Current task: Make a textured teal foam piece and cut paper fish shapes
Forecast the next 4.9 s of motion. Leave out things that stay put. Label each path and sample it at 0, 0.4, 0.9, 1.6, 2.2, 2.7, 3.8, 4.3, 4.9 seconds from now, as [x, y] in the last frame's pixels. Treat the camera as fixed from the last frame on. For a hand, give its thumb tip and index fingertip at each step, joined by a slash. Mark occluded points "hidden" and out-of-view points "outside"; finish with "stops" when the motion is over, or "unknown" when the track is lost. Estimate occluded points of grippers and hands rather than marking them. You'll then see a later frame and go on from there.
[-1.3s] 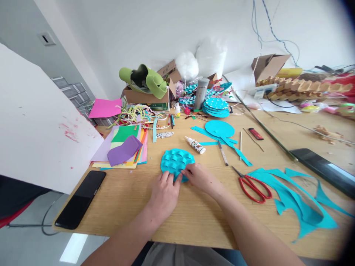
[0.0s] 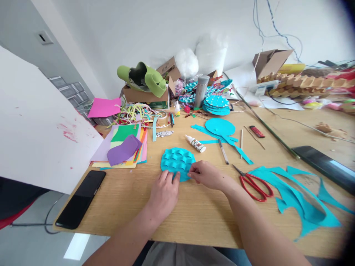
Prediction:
left hand: [175, 184]/[180, 173] [173, 183]/[179, 173] [174, 176]/[175, 180] [175, 185]/[182, 174] [175, 185]/[181, 175] [177, 180]/[179, 172] [174, 179]/[176, 180] [177, 184]/[182, 174] [177, 185]/[181, 175]
right hand: [190, 175]/[193, 179] [187, 173]/[190, 179] [185, 173]/[190, 178] [187, 174]/[189, 179] [186, 169]/[189, 178] [184, 168]/[192, 179] [187, 173]/[192, 179] stops

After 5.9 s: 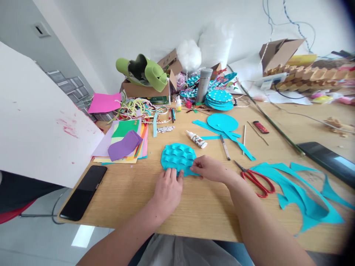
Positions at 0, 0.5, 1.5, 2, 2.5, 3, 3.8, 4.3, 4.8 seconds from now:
right hand: [194, 170]/[198, 176] [193, 172]/[195, 176] [190, 170]/[196, 175] [188, 171]/[194, 175] [191, 171]/[195, 177] [190, 171]/[196, 177] [190, 172]/[197, 180] [188, 174]/[198, 178] [186, 172]/[198, 180]

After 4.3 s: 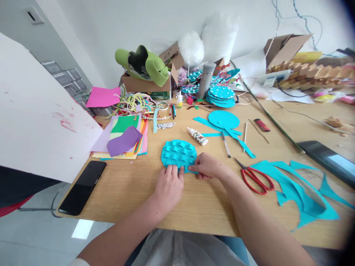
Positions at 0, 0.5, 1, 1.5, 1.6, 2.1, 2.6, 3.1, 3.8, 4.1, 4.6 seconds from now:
teal foam disc with wavy strips: [179, 156] [179, 156] [179, 156] [179, 156] [179, 156] [179, 156] [180, 157] [177, 155] [174, 136] [177, 131] [181, 132]
left hand: [177, 177]/[182, 168] [178, 177]/[182, 168] [178, 178]/[182, 168] [177, 177]/[182, 168] [177, 176]/[181, 168] [175, 176]/[183, 166] [166, 161]/[168, 150] [158, 150]/[157, 145] [162, 147]/[158, 137] [171, 143]/[165, 135] [178, 148]/[174, 137]
right hand: [189, 170]/[198, 174] [186, 169]/[198, 176] [186, 171]/[199, 176] [185, 171]/[200, 176] [186, 169]/[201, 175] [198, 148]/[200, 161] [196, 143]/[196, 158] [197, 141]/[195, 156] [225, 129]/[206, 136] [197, 141]/[190, 143] [197, 141]/[192, 146]

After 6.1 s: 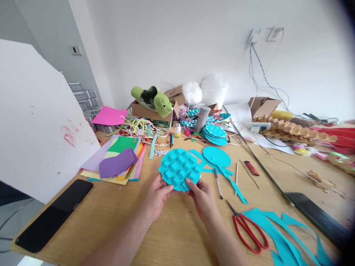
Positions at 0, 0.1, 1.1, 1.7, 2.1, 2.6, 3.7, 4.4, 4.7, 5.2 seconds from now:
left hand: [176, 184]/[174, 170] [177, 185]/[175, 171] [182, 188]/[183, 188] stops
right hand: [186, 179]/[186, 182] [186, 179]/[187, 182] [183, 181]/[183, 187] [182, 182]/[184, 188] [182, 182]/[184, 189] stops

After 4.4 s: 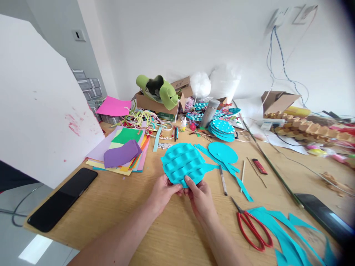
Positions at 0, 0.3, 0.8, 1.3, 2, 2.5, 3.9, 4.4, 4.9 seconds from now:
left hand: [186, 184]/[185, 183] [185, 183]/[185, 181] [185, 183]/[185, 181] [185, 184]/[184, 182] [184, 183]/[185, 181] [183, 183]/[183, 180] [177, 179]/[174, 177] [181, 182]/[179, 181] [182, 183]/[181, 182]
right hand: [186, 177]/[187, 184] [186, 177]/[188, 185] [186, 176]/[186, 184] [186, 177]/[185, 183] [186, 177]/[185, 181] [185, 177]/[185, 182] [200, 170]/[188, 177] [185, 177]/[185, 182] [186, 177]/[186, 183]

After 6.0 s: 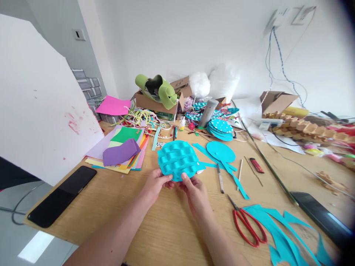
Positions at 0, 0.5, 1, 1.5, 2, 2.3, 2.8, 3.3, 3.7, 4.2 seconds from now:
teal foam disc with wavy strips: [178, 161] [180, 163] [180, 162] [179, 161] [180, 163] [180, 164] [180, 164] [178, 163] [180, 164] [169, 154]
left hand: [176, 176]/[174, 176] [177, 178]/[174, 178] [176, 178]/[173, 178] [175, 176]/[172, 175] [176, 178]/[172, 178] [176, 179]/[173, 179] [177, 179]/[174, 180] [175, 178]/[172, 178] [178, 181]/[174, 180] [171, 171]/[166, 169]
right hand: [184, 174]/[179, 177] [189, 172]/[188, 176] [189, 172]/[189, 176] [204, 167]/[195, 169] [198, 169]/[196, 175] [197, 169]/[195, 175] [196, 169]/[196, 178] [203, 167]/[192, 173] [199, 167]/[196, 181] [221, 165]/[214, 170]

